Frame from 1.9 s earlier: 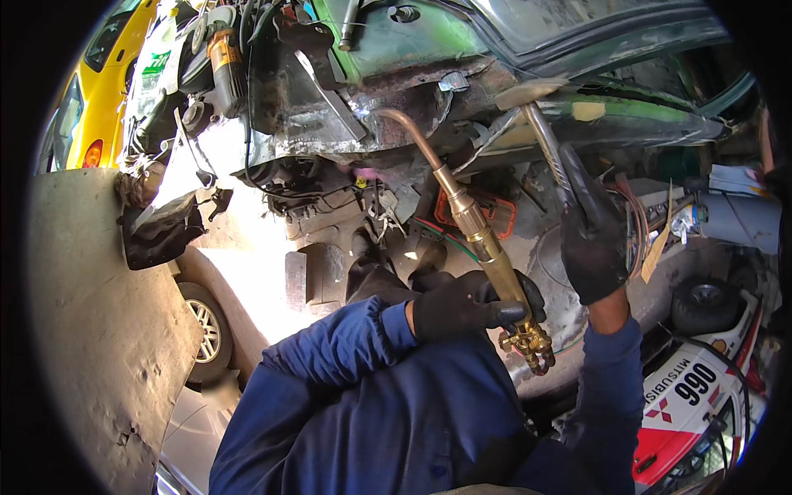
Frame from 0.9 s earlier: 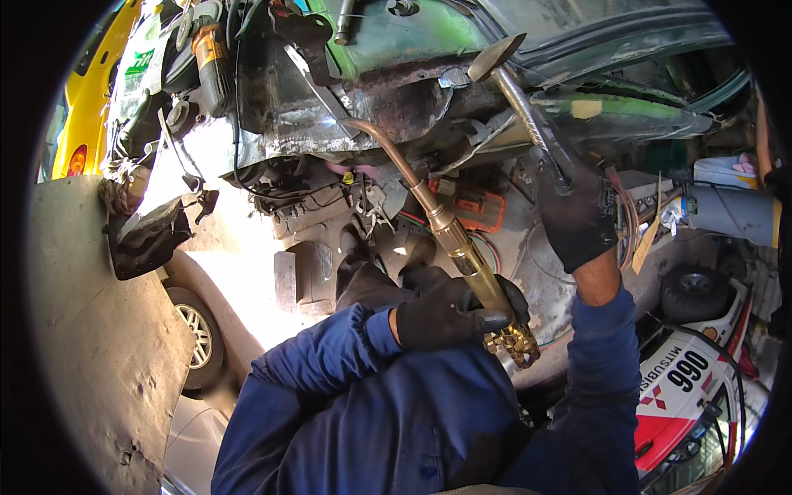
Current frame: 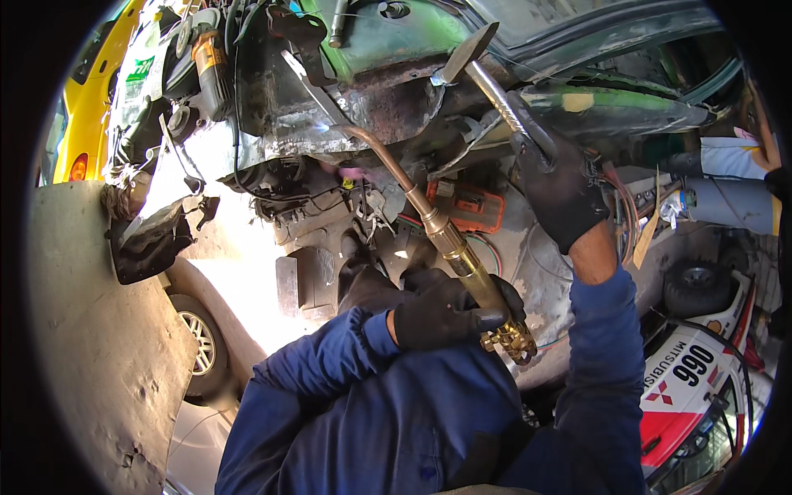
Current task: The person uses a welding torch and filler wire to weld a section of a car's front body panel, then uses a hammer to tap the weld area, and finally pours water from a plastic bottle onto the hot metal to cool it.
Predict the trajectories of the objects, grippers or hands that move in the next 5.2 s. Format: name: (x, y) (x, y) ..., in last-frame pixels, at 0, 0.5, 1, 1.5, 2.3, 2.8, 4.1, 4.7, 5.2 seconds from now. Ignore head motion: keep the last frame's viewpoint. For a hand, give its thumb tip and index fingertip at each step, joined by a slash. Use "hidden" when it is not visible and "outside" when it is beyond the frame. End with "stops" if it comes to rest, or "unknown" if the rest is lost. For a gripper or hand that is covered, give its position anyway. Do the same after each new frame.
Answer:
brass welding torch: (448, 241) (445, 235) (376, 238) (228, 247) (217, 212) (226, 186) (440, 29) (449, 0) (502, 55)
metal-handled hammer: (497, 97) (496, 93) (467, 172) (338, 110) (336, 56) (344, 80) stops
left hand: (499, 321)/(515, 308) (498, 315)/(514, 303) (456, 311)/(475, 290) (315, 301)/(345, 271) (267, 286)/(306, 263) (272, 251)/(307, 225) (70, 157)/(90, 128) (88, 141)/(103, 120) (93, 117)/(110, 93)
right hand: (520, 140)/(514, 104) (518, 138)/(513, 100) (497, 215)/(493, 173) (361, 158)/(367, 116) (342, 114)/(347, 82) (359, 194)/(357, 175) (442, 280)/(439, 227) (412, 269)/(416, 235) (464, 296)/(443, 258)

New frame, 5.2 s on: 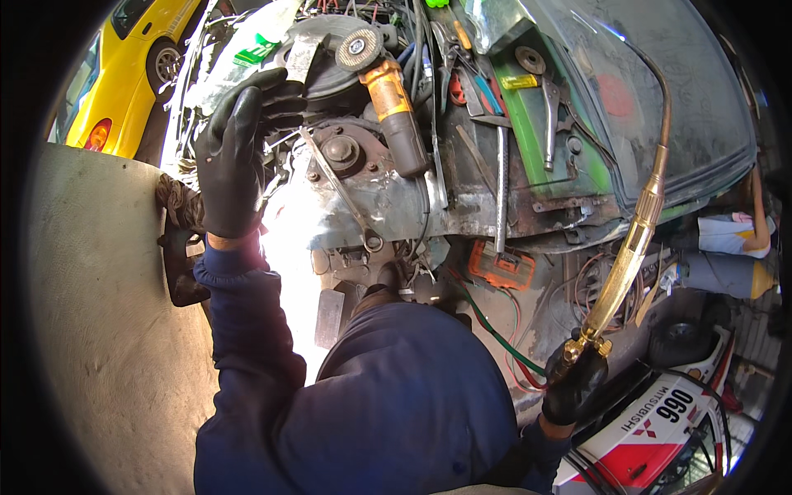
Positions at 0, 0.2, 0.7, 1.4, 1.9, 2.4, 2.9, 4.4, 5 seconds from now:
brass welding torch: (640, 229) (636, 238) (600, 245) (450, 341) (448, 334) (475, 308) (468, 322) (517, 340) (565, 324)
coil of filler wire: hidden hidden hidden (360, 303) (360, 303) (360, 303) (367, 328) (437, 470) (594, 412)
left hand: (246, 95)/(279, 74) (267, 97)/(302, 77) (297, 276)/(297, 228) (381, 406)/(385, 407) (386, 354)/(386, 355) (376, 308)/(357, 306) (380, 335)/(372, 331) (427, 419)/(425, 405) (527, 406)/(555, 382)
right hand: (603, 357)/(580, 335) (596, 366)/(576, 342) (599, 374)/(574, 353) (508, 379)/(507, 372) (483, 368)/(488, 372) (488, 343)/(492, 349) (490, 355)/(496, 358) (541, 419)/(540, 388) (564, 403)/(555, 388)

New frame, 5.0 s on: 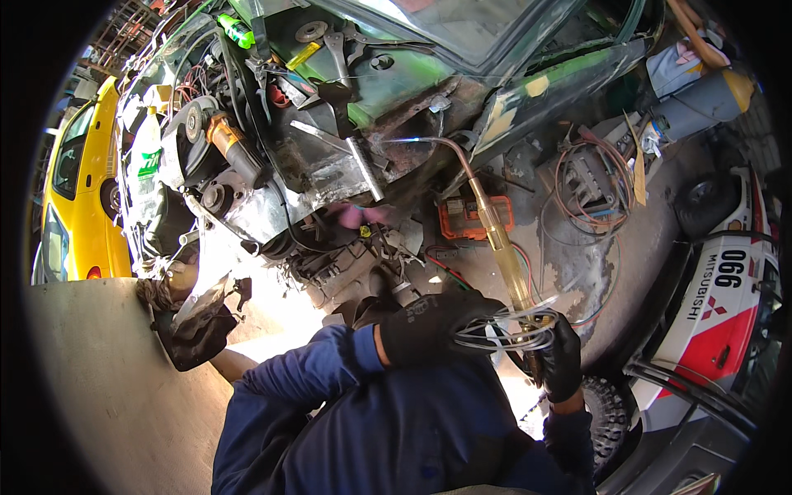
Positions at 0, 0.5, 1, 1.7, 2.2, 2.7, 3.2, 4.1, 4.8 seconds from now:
brass welding torch: (497, 235) (513, 219) (527, 213) (530, 220) (528, 217) (531, 202) (526, 201) (519, 182) (515, 199)
coil of filler wire: (505, 330) (583, 310) (602, 308) (600, 313) (603, 304) (453, 216) (428, 183) (432, 157) (419, 177)
left hand: (480, 348)/(502, 307) (523, 328)/(558, 298) (553, 311)/(579, 288) (551, 318)/(576, 295) (548, 317)/(579, 282) (432, 275)/(427, 244) (409, 242)/(402, 214) (398, 209)/(406, 196) (390, 222)/(392, 205)
right hand: (543, 328)/(532, 314) (564, 300)/(552, 293) (583, 279)/(565, 283) (583, 286)/(566, 285) (583, 287)/(569, 281) (588, 279)/(569, 273) (583, 272)/(567, 267) (568, 259)/(560, 247) (574, 267)/(561, 261)

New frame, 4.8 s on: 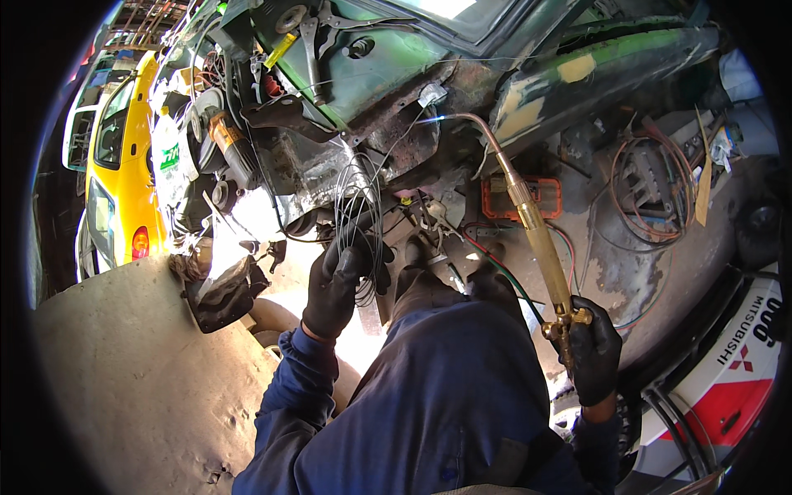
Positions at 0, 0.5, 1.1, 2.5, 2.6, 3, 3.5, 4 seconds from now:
brass welding torch: (530, 217) (530, 201) stops
right hand: (577, 320)/(571, 302) (578, 309)/(572, 289) stops

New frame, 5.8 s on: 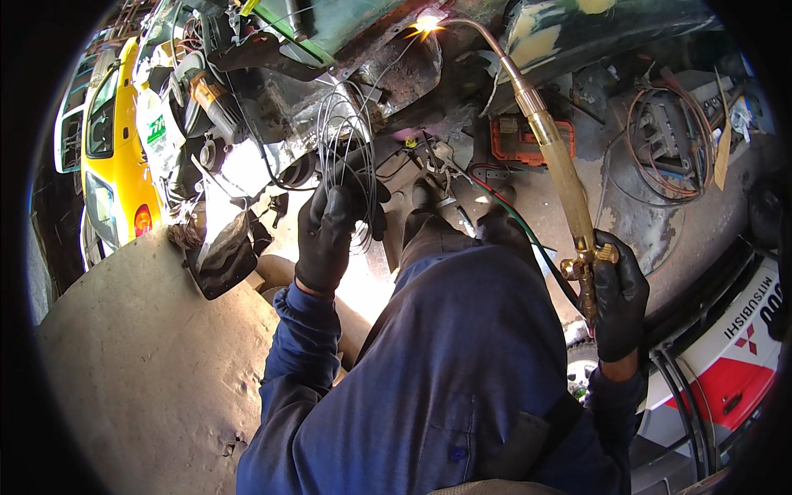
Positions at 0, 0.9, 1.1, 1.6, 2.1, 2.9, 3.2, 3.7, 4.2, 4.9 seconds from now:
brass welding torch: (546, 134) (540, 139) (487, 164) (286, 248) (217, 275) (235, 259) (249, 262) (268, 258) (277, 258) (282, 251)
metal-handled hammer: (345, 105) (345, 105) (345, 105) (345, 105) (345, 105) (301, 146) (457, 137) (517, 41) (496, 27) (520, 53)
coil of filler wire: (345, 148) (331, 165) (321, 198) (265, 273) (225, 296) (228, 281) (246, 287) (263, 288) (273, 287) (275, 284)
left hand: (333, 188)/(362, 161) (350, 197)/(368, 165) (392, 231)/(385, 220) (335, 285)/(334, 257) (258, 288)/(253, 273) (261, 268)/(257, 253) (281, 270)/(277, 253) (306, 270)/(296, 249) (317, 272)/(307, 248) (323, 265)/(316, 246)
right hand: (603, 256)/(591, 235) (601, 259)/(590, 237) (580, 275)/(567, 241) (405, 281)/(393, 251) (367, 111)/(375, 67) (364, 175)/(369, 160) (490, 186)/(492, 168) (553, 90)/(547, 48) (541, 73)/(525, 30) (562, 100)/(547, 49)

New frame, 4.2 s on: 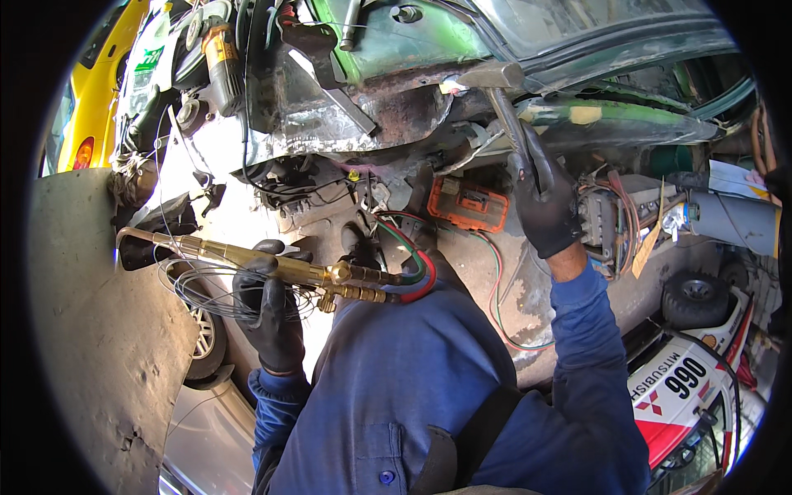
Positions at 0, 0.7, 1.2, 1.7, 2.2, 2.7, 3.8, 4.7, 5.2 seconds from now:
brass welding torch: (233, 255) (237, 249) (232, 247) (237, 240) (236, 238) (234, 240) (215, 236) (189, 221) (201, 211)
metal-handled hammer: (507, 120) (516, 146) (502, 121) (504, 122) (501, 125) (504, 123) (469, 150) (351, 97) (356, 119)
coil of filler wire: (220, 285) (220, 281) (221, 277) (223, 271) (223, 269) (221, 271) (210, 274) (184, 253) (195, 243)
left hand: (269, 281)/(264, 255) (275, 276)/(272, 255) (277, 277)/(277, 257) (282, 273)/(282, 254) (282, 271)/(283, 254) (280, 274)/(281, 257) (265, 271)/(263, 250) (230, 260)/(233, 242) (243, 254)/(249, 234)
right hand: (520, 165)/(524, 127) (529, 190)/(535, 148) (522, 172)/(516, 119) (523, 170)/(523, 129) (517, 171)/(519, 121) (516, 173)/(519, 120) (482, 198)/(485, 154) (332, 143)/(342, 101) (354, 176)/(358, 143)

